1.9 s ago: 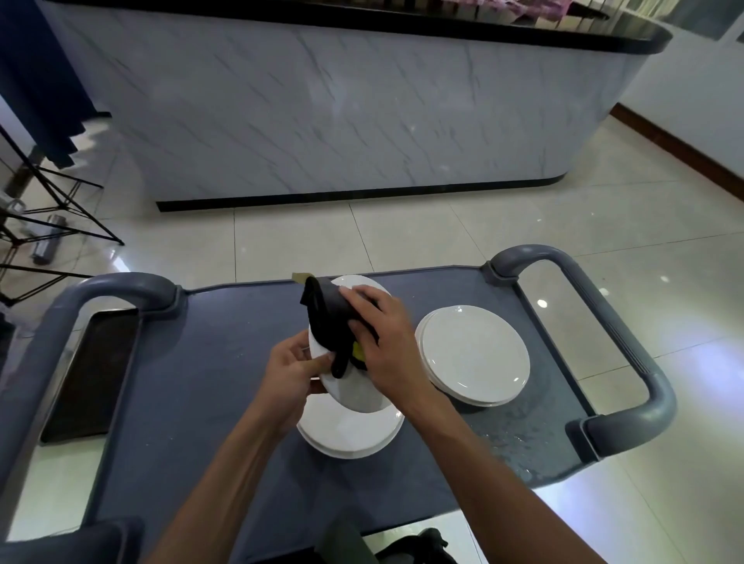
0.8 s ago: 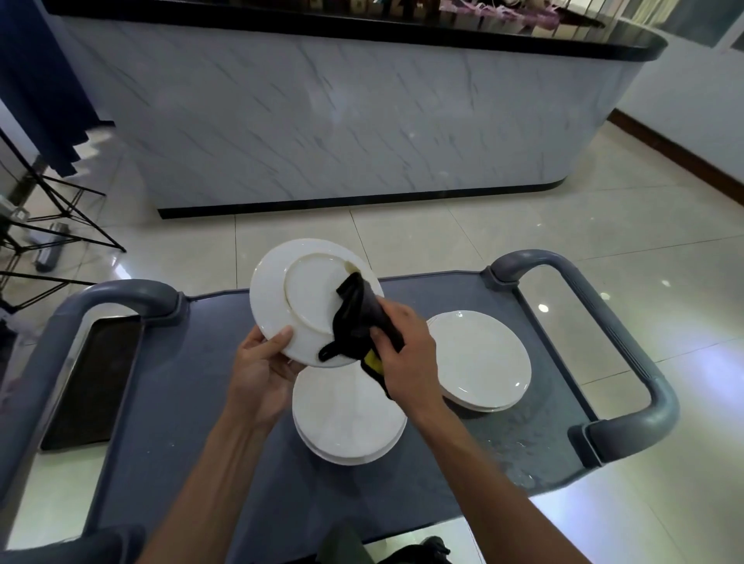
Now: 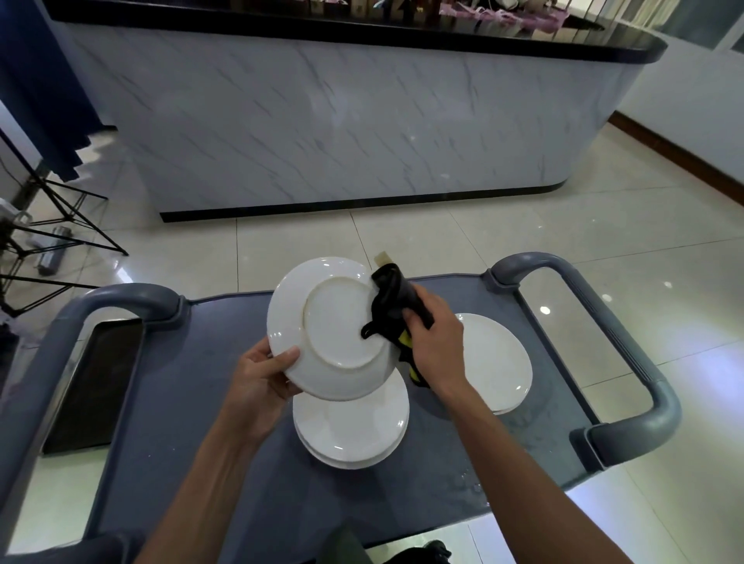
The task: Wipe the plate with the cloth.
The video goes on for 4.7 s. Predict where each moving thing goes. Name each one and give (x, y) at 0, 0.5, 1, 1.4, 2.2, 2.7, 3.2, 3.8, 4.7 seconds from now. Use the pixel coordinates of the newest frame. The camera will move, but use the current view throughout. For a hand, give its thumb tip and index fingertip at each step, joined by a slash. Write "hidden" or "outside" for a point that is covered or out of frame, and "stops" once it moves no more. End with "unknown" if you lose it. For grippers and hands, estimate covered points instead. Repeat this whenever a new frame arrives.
black and yellow cloth: (394, 312) (352, 300) (321, 322) (364, 304) (404, 342) (522, 327) (578, 342) (585, 360) (577, 370)
white round plate: (335, 328) (353, 350) (347, 360) (337, 342) (351, 319) (440, 307) (477, 325) (477, 354) (477, 356)
left hand: (298, 352)/(307, 332) (325, 369)/(332, 346) (320, 373)/(328, 353) (303, 363)/(311, 343) (335, 332)/(335, 318) (435, 320)/(439, 312) (471, 365)/(489, 351) (500, 390)/(504, 369) (487, 409)/(500, 378)
right hand: (408, 312)/(406, 284) (375, 299)/(362, 270) (349, 315)/(331, 290) (380, 305)/(373, 280) (419, 345)/(416, 314) (532, 324)/(536, 298) (589, 342)/(597, 316) (594, 358)/(601, 334) (589, 369)/(594, 346)

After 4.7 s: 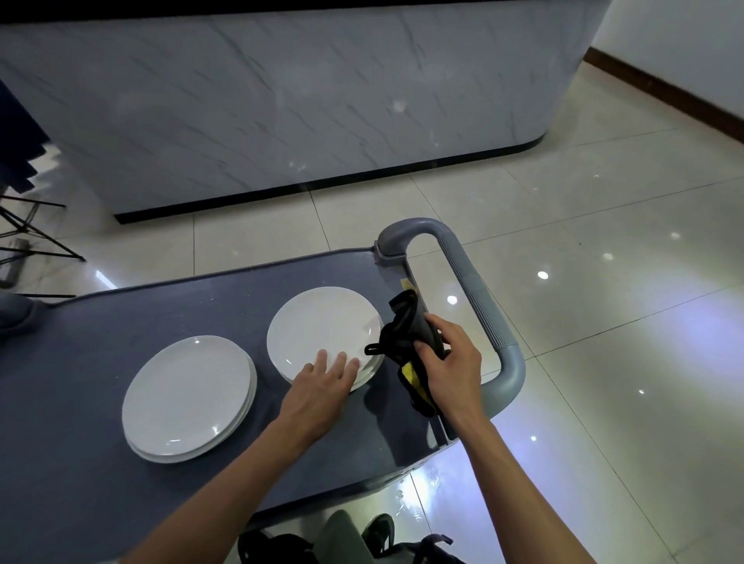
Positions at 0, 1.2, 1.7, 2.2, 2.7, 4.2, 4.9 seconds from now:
black and yellow cloth: (406, 343) (236, 348) (167, 376) (167, 380) (163, 376) (167, 345) (167, 332)
white round plate: (187, 395) (187, 395) (187, 395) (179, 395) (175, 392) (129, 346) (118, 341)
left hand: (330, 390)/(350, 357) (165, 394)/(167, 385) (142, 393)/(132, 391) (151, 396)/(135, 390) (140, 386)/(131, 381) (97, 376)/(95, 330) (86, 372)/(85, 326)
right hand: (419, 341)/(423, 316) (253, 343)/(243, 319) (182, 372)/(174, 346) (171, 379)/(181, 356) (166, 399)/(182, 353) (192, 361)/(181, 325) (192, 341)/(179, 311)

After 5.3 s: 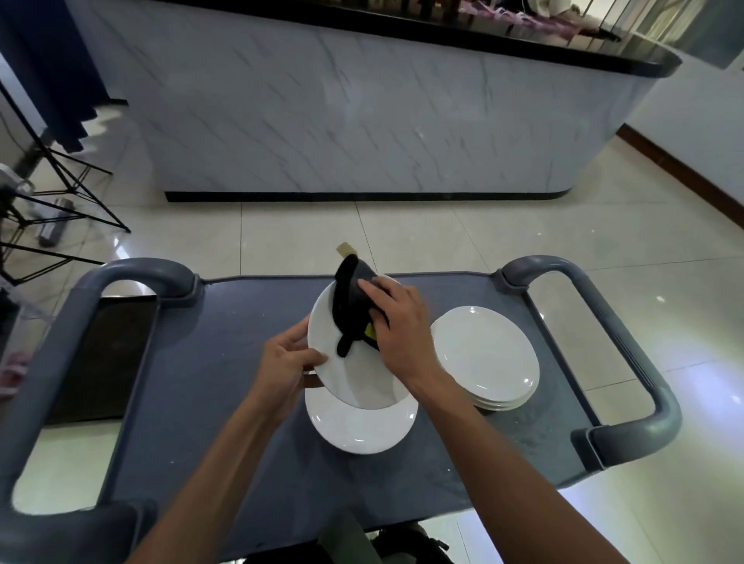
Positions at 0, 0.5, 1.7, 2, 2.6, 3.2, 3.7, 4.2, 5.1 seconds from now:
black and yellow cloth: (353, 301) (344, 349) (364, 335) (342, 351) (409, 303) (418, 321) (426, 317) (434, 324) (406, 371)
white round plate: (363, 343) (361, 339) (359, 320) (358, 318) (366, 326) (367, 332) (371, 336) (382, 333) (367, 325)
left hand: (325, 361)/(334, 316) (319, 362)/(328, 317) (319, 350)/(318, 305) (315, 348)/(313, 304) (320, 358)/(322, 310) (319, 359)/(325, 309) (325, 357)/(332, 336) (312, 328)/(339, 351) (330, 336)/(333, 316)
right hand: (379, 310)/(366, 283) (371, 352)/(351, 330) (387, 347)/(379, 316) (363, 359)/(357, 331) (424, 307)/(427, 280) (416, 320)/(423, 287) (425, 334)/(433, 299) (449, 344)/(446, 314) (421, 382)/(417, 333)

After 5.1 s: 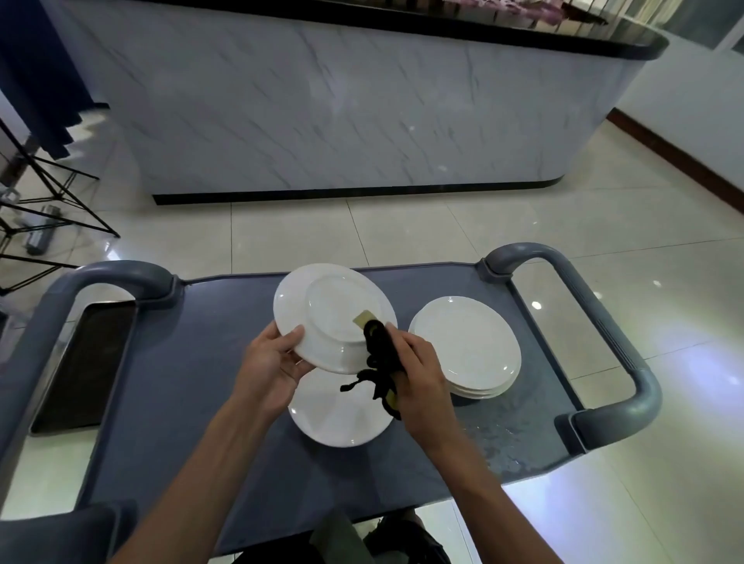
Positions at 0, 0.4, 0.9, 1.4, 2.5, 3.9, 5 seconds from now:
black and yellow cloth: (380, 363) (349, 363) (341, 312) (339, 292) (303, 325) (535, 307) (572, 349)
white round plate: (335, 317) (335, 320) (344, 336) (332, 332) (302, 284) (453, 287) (479, 341)
left hand: (303, 331)/(307, 311) (313, 338)/(313, 317) (325, 345)/(331, 323) (310, 340)/(315, 314) (269, 301)/(274, 281) (439, 295)/(451, 278) (493, 383)/(505, 367)
right hand: (396, 373)/(390, 324) (363, 364)/(354, 338) (351, 310)/(351, 280) (346, 277)/(343, 249) (321, 322)/(314, 292) (544, 289)/(546, 265) (579, 341)/(582, 314)

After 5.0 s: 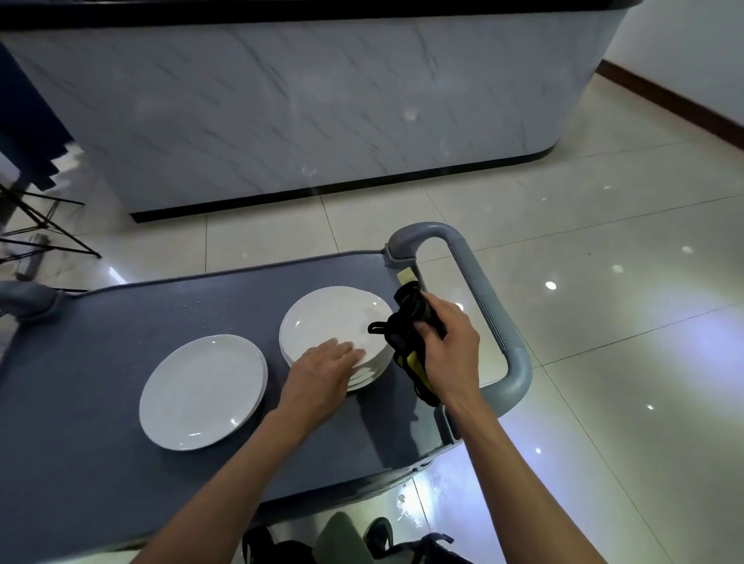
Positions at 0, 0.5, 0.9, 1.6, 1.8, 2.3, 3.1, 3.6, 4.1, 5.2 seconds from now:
black and yellow cloth: (409, 333) (404, 343) (381, 336) (197, 349) (166, 362) (167, 378) (174, 377) (159, 379) (169, 306) (148, 353)
white round plate: (203, 392) (203, 392) (203, 392) (203, 392) (203, 392) (203, 392) (206, 391) (199, 386) (182, 355) (159, 307)
left hand: (345, 375)/(356, 357) (348, 379)/(355, 361) (332, 378)/(332, 371) (158, 394)/(159, 380) (137, 400)/(139, 396) (161, 400)/(141, 407) (155, 406)/(153, 401) (148, 410)/(163, 377) (131, 380)/(138, 347) (111, 339)/(108, 309)
right hand: (419, 324)/(417, 294) (414, 335)/(407, 305) (390, 325)/(382, 296) (212, 337)/(192, 315) (181, 352)/(163, 334) (179, 374)/(169, 358) (189, 390)/(188, 355) (183, 381)/(160, 355) (191, 305)/(178, 279) (174, 355)/(153, 331)

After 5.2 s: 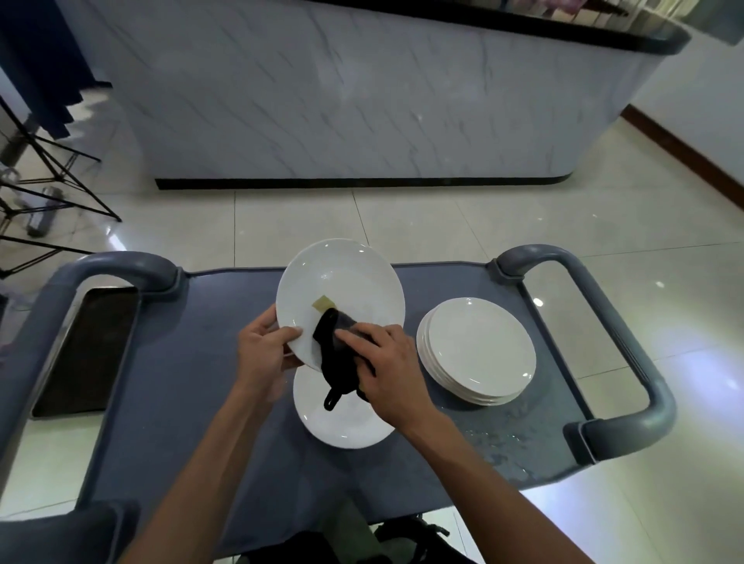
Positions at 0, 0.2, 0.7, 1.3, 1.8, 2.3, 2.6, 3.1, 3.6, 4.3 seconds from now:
black and yellow cloth: (337, 352) (357, 330) (354, 293) (329, 346) (353, 289) (371, 324) (330, 349) (371, 315) (352, 304) (373, 279)
white round plate: (341, 306) (336, 308) (352, 327) (354, 339) (358, 344) (344, 321) (344, 315) (344, 324) (362, 340) (360, 342)
left hand: (301, 334)/(305, 304) (296, 334)/(298, 302) (311, 348)/(318, 315) (311, 361)/(321, 328) (315, 364)/(327, 327) (307, 350)/(310, 314) (305, 345)/(311, 311) (301, 353)/(310, 317) (323, 362)/(335, 326) (319, 366)/(327, 325)
right hand: (362, 357)/(343, 330) (380, 337)/(362, 308) (375, 292)/(359, 268) (343, 346)/(321, 326) (375, 289)/(363, 263) (397, 327)/(379, 302) (351, 354)/(337, 325) (396, 325)/(384, 294) (373, 302)/(356, 276) (392, 277)/(390, 244)

